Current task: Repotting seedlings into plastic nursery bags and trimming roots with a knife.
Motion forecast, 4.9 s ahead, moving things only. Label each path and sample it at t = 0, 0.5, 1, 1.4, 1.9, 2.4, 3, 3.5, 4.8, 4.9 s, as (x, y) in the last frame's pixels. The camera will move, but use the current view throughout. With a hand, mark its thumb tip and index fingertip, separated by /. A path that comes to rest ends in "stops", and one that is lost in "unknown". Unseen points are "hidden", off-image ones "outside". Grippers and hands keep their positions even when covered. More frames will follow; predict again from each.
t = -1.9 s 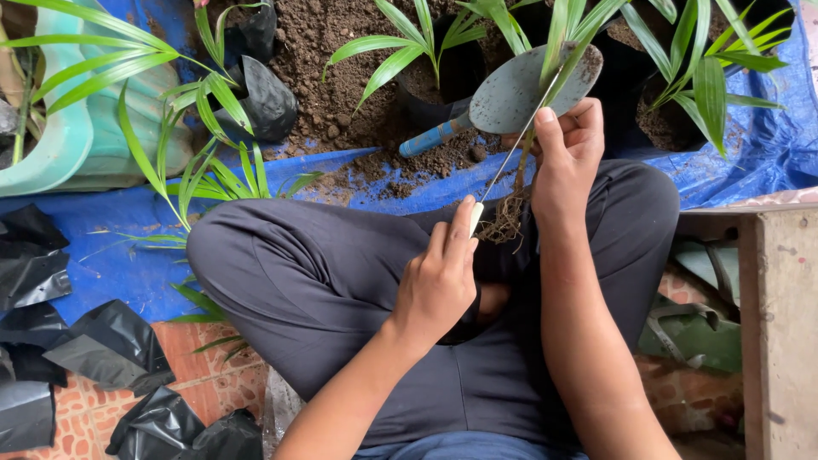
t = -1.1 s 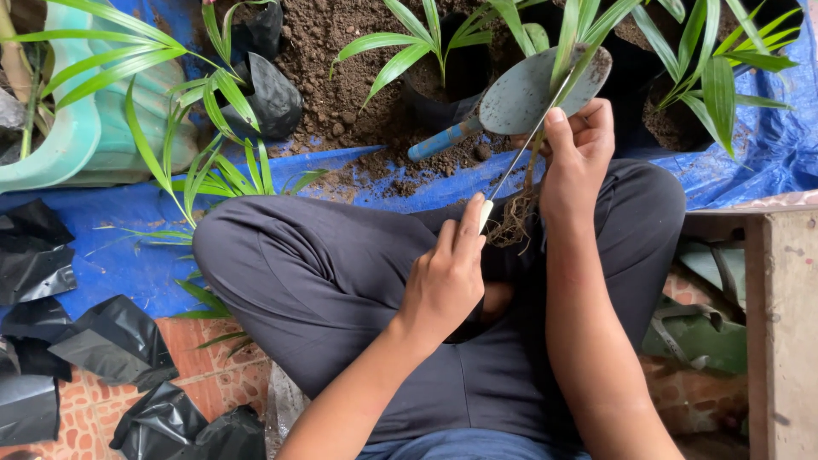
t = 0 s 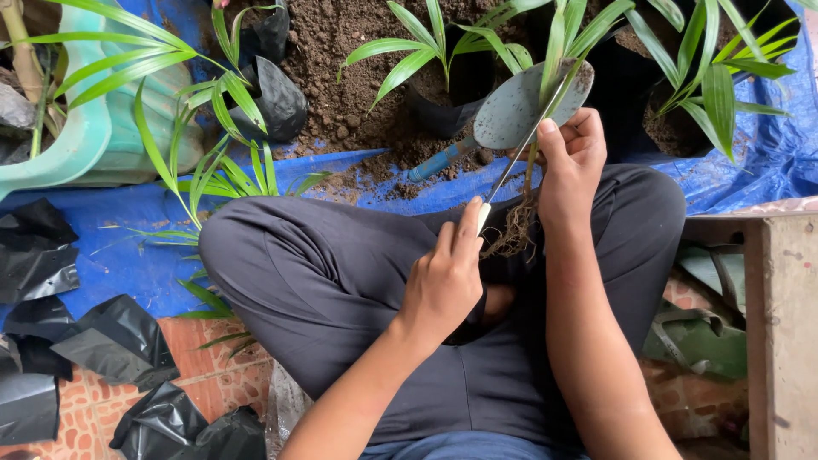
knife with cream handle: (514, 161) (512, 162) (510, 167) (506, 171) (513, 175) (513, 167) (497, 158) (511, 177) (514, 167) (521, 158)
left hand: (475, 239)/(480, 197) (475, 240)/(480, 196) (474, 244)/(478, 202) (473, 246)/(476, 205) (476, 252)/(481, 211) (476, 248)/(481, 206) (463, 242)/(462, 199) (475, 255)/(478, 213) (476, 246)/(479, 203) (483, 229)/(486, 185)

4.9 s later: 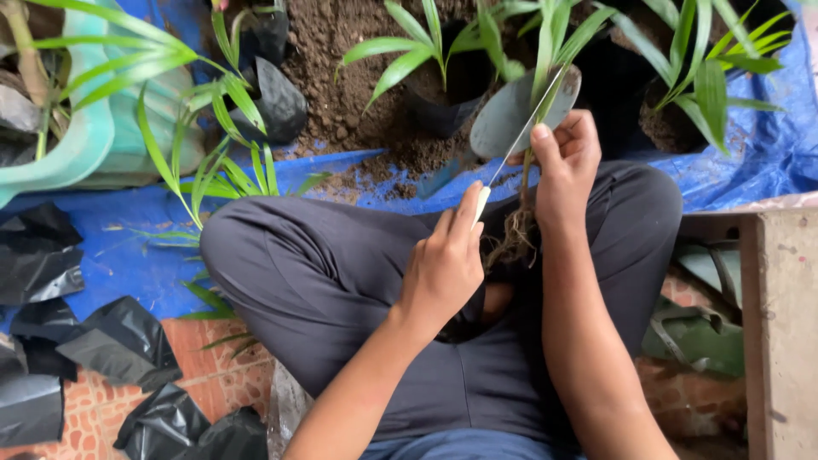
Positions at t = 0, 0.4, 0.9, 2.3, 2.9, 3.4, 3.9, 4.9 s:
knife with cream handle: (513, 151) (507, 142) (271, 85) (340, 95) stops
garden trowel with blue handle: (502, 126) (503, 119) (517, 113) (556, 96) (548, 97) (543, 99) (527, 104) (434, 84)
bare-root palm seedling: (537, 118) (540, 111) (555, 109) (602, 101) (595, 99) (588, 101) (575, 104) (559, 101)
left hand: (477, 222)/(479, 178) (471, 222)/(469, 178) (301, 167)/(273, 136) (494, 141)/(490, 153) (468, 191)/(460, 206) (45, 79)/(66, 77) (446, 172)/(431, 116) (408, 138)/(401, 133)
right hand: (542, 122)/(549, 118) (544, 121)/(550, 120) (564, 112)/(571, 112) (611, 106)/(615, 112) (604, 103)/(610, 108) (598, 106)/(605, 110) (579, 113)/(588, 110) (551, 118)/(567, 82)

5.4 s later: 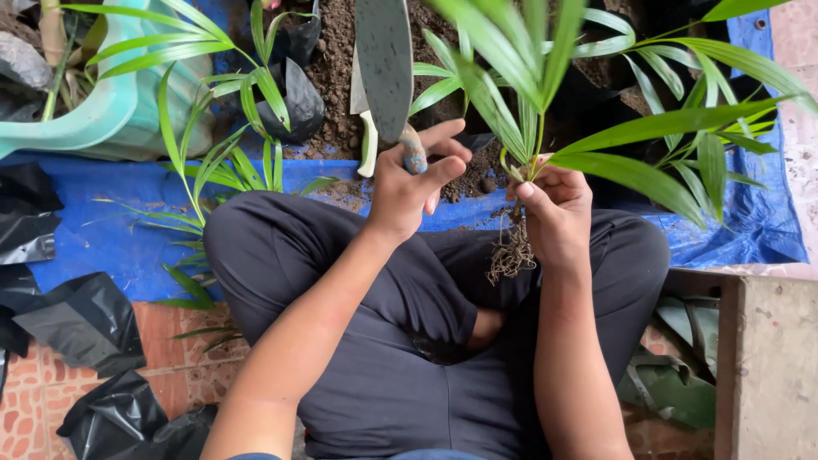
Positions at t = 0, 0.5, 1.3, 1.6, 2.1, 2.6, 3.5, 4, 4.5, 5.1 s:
garden trowel with blue handle: (389, 83) (376, 74) (377, 77) (406, 82) (340, 70) (465, 107) (502, 129) (507, 125) (508, 127) (525, 130)
bare-root palm seedling: (536, 160) (511, 164) (516, 159) (524, 155) (542, 139) (551, 150) (542, 152) (551, 151) (553, 154) (574, 161)
left hand: (465, 162)/(458, 127) (456, 134)/(460, 118) (453, 136)/(459, 117) (465, 148)/(471, 129) (397, 124)/(404, 106) (442, 172)/(439, 168) (450, 179)/(455, 168) (454, 181)/(460, 166) (455, 178)/(462, 163) (421, 147)/(410, 132)
right hand: (522, 187)/(538, 161) (502, 190)/(516, 161) (530, 177)/(516, 149) (535, 168)/(508, 137) (535, 142)/(529, 131) (535, 158)/(536, 146) (522, 155)/(523, 158) (538, 149)/(527, 151) (530, 151)/(521, 150) (556, 152)/(551, 154)

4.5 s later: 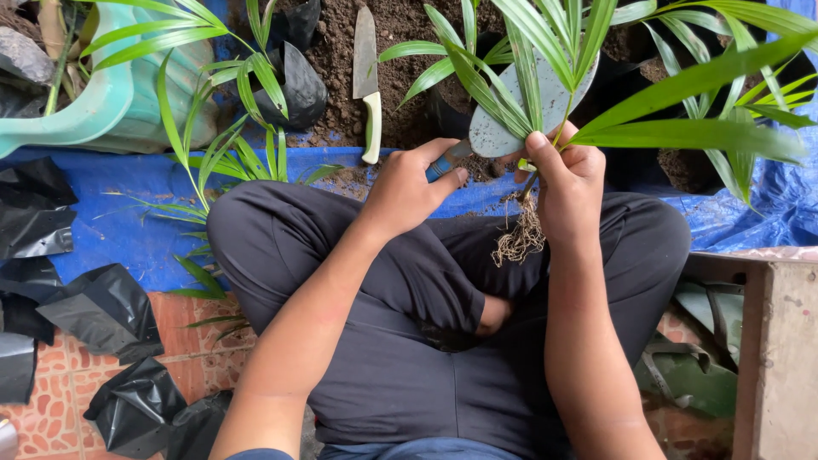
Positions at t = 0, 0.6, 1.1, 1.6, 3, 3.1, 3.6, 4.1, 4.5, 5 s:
knife with cream handle: (368, 86) (368, 86) (367, 80) (350, 56) (528, 169) (532, 166) (538, 165) (517, 179) (533, 172) (554, 163)
garden trowel with blue handle: (511, 112) (529, 115) (544, 112) (534, 117) (540, 117) (541, 117) (540, 124) (545, 124) (543, 125) (554, 120)
bare-root palm seedling: (559, 138) (583, 145) (596, 144) (591, 144) (596, 149) (596, 148) (594, 153) (595, 154) (596, 155) (606, 152)
left hand: (458, 168)/(464, 152) (422, 137)/(412, 122) (381, 138)/(357, 127) (360, 107)/(349, 100) (464, 226)/(471, 191) (468, 223)/(477, 188) (482, 217)/(491, 181) (459, 235)/(467, 199) (472, 229)/(480, 194) (490, 217)/(501, 184)
right hand: (534, 137)/(525, 136) (563, 136)/(558, 139) (577, 132)/(573, 136) (571, 135)/(566, 136) (564, 141)/(560, 143) (565, 142)/(560, 144) (562, 144)/(555, 149) (563, 142)/(557, 145) (566, 144)/(561, 143) (576, 142)/(571, 143)

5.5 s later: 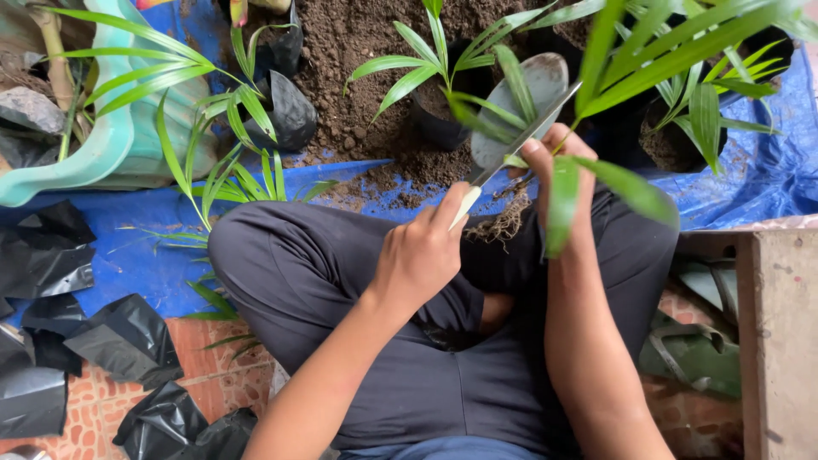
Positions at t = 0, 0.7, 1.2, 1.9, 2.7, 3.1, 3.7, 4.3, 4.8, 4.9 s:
knife with cream handle: (506, 156) (511, 165) (340, 111) (371, 114) (374, 120) stops
garden trowel with blue handle: (506, 125) (532, 117) (538, 110) (562, 105) (559, 107) (562, 106) (557, 104) (537, 106) (486, 94) (496, 93)
bare-root palm seedling: (562, 143) (585, 143) (587, 137) (607, 137) (609, 137) (610, 139) (609, 129) (590, 128) (563, 139) (560, 137)
cut green leaf pieces: hidden (461, 178) (461, 178) (461, 178) (465, 166) (453, 196) outside (46, 91) stops
left hand: (461, 219)/(466, 185) (464, 227)/(470, 191) (350, 188)/(333, 162) (401, 165)/(401, 150) (441, 178)/(440, 183) (425, 189)/(423, 208) outside/(12, 97) (493, 170)/(488, 149) (512, 187)/(488, 170) (514, 190)/(494, 174)
right hand: (530, 137)/(529, 141) (557, 132)/(555, 136) (570, 126)/(563, 126) (598, 121)/(591, 123) (592, 124)/(585, 125) (597, 122)/(590, 124) (587, 124)/(584, 124) (571, 124)/(563, 117) (578, 156)/(557, 83) (525, 161)/(555, 83)

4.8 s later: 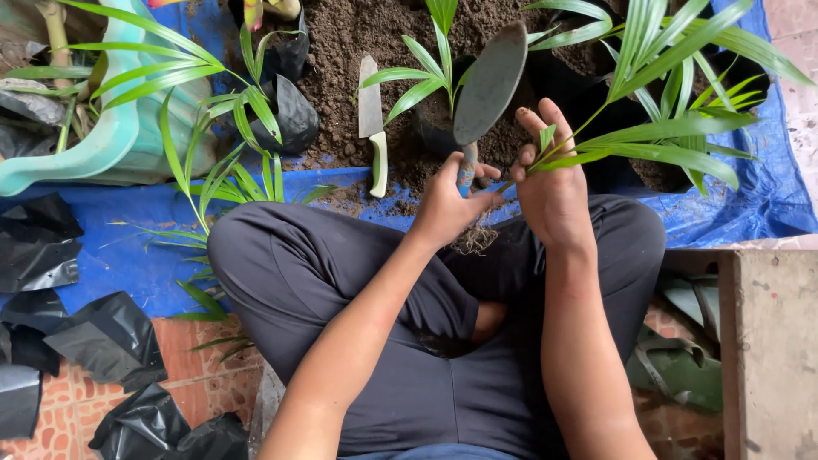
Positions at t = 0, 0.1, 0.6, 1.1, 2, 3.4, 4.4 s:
garden trowel with blue handle: (481, 107) (490, 107) (477, 108) (474, 114) (431, 99) (395, 97) (485, 125)
bare-root palm seedling: (552, 153) (549, 152) (530, 152) (507, 137) (513, 143) (488, 151) (549, 135)
left hand: (502, 197)/(480, 180) (504, 200)/(486, 184) (495, 193)/(483, 185) (492, 191)/(481, 185) (488, 179)/(459, 170) (463, 155)/(445, 152) (469, 198)/(473, 199)
right hand: (568, 170)/(548, 101) (517, 172)/(547, 101) (503, 174)/(551, 103) (509, 166)/(556, 100) (496, 164)/(528, 120) (473, 165)/(478, 150) (535, 143)/(548, 133)

